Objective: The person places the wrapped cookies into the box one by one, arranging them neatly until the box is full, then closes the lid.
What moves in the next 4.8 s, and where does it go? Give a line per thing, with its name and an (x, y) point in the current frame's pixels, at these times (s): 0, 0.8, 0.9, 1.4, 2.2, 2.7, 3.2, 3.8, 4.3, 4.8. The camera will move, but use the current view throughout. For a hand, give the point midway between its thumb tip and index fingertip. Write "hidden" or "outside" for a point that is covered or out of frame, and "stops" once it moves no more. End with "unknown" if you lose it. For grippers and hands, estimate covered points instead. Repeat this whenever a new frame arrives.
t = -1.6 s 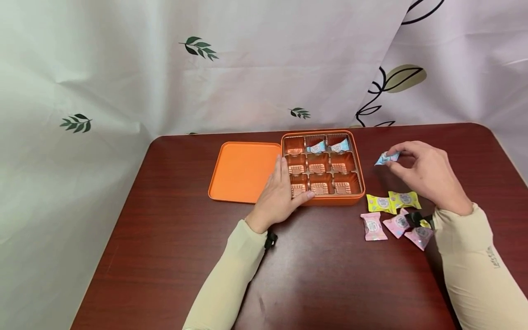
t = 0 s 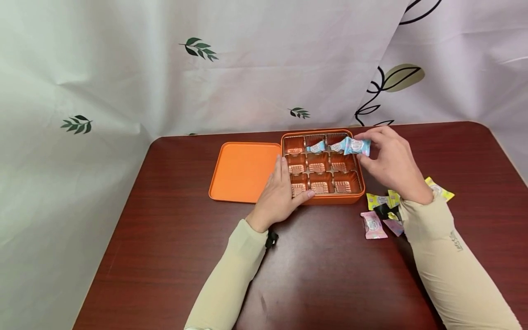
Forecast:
blue wrapped cookie: (357, 147) (337, 142) (335, 140) (323, 137) (308, 137) (302, 139) (299, 144) (296, 146) stops
right hand: (358, 146) (336, 140) (334, 140) (326, 135) (307, 136) (301, 139) (294, 143) (291, 146) stops

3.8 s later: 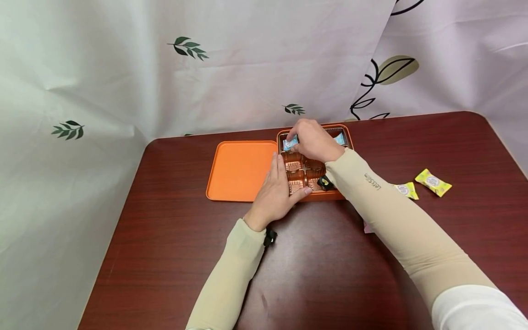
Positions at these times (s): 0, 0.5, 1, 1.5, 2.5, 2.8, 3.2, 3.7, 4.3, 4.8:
right hand: (286, 144) (286, 146) (286, 145) (287, 144) (298, 141) (311, 141) (321, 144) (336, 152) (350, 163) (362, 171)

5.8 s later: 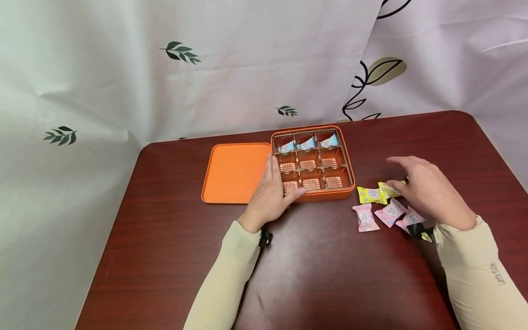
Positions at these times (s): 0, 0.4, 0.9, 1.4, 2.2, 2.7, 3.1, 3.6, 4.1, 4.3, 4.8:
yellow wrapped cookie: (423, 179) (423, 179) (423, 179) (423, 179) (421, 178) (421, 178) (420, 177) (419, 176) (418, 173) (418, 172) (413, 168)
right hand: (388, 172) (398, 174) (409, 177) (420, 177) (426, 180) (428, 182) (427, 182) (427, 182) (426, 178) (426, 176) (422, 171)

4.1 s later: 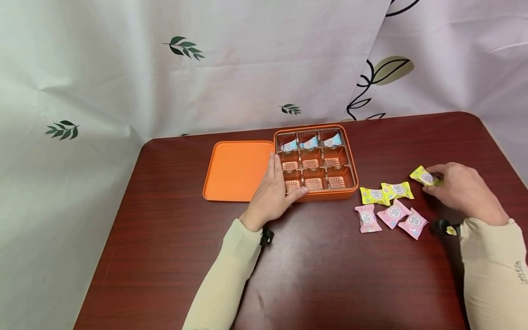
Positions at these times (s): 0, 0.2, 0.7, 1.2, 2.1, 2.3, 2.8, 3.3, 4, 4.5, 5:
yellow wrapped cookie: (426, 177) (426, 175) (421, 171) (416, 169) (404, 163) (399, 161) (389, 158) (380, 157) (367, 155) (356, 153) (347, 154)
right hand: (430, 180) (430, 178) (426, 172) (422, 170) (405, 165) (402, 163) (392, 160) (383, 159) (369, 157) (356, 155) (349, 153)

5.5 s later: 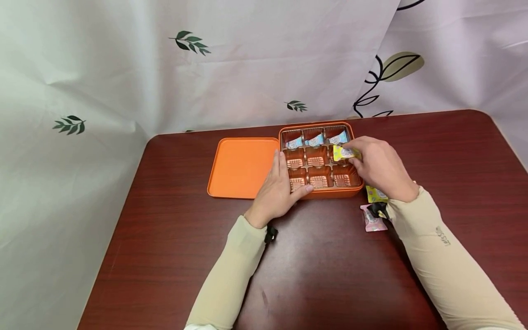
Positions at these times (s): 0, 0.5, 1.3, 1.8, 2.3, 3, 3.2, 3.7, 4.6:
yellow wrapped cookie: (346, 152) (341, 154) (339, 155) (337, 156) (335, 157) (335, 157) (336, 158) (340, 158) (342, 156)
right hand: (346, 152) (347, 152) (345, 152) (342, 154) (338, 157) (338, 158) (339, 156) (347, 154) (360, 161)

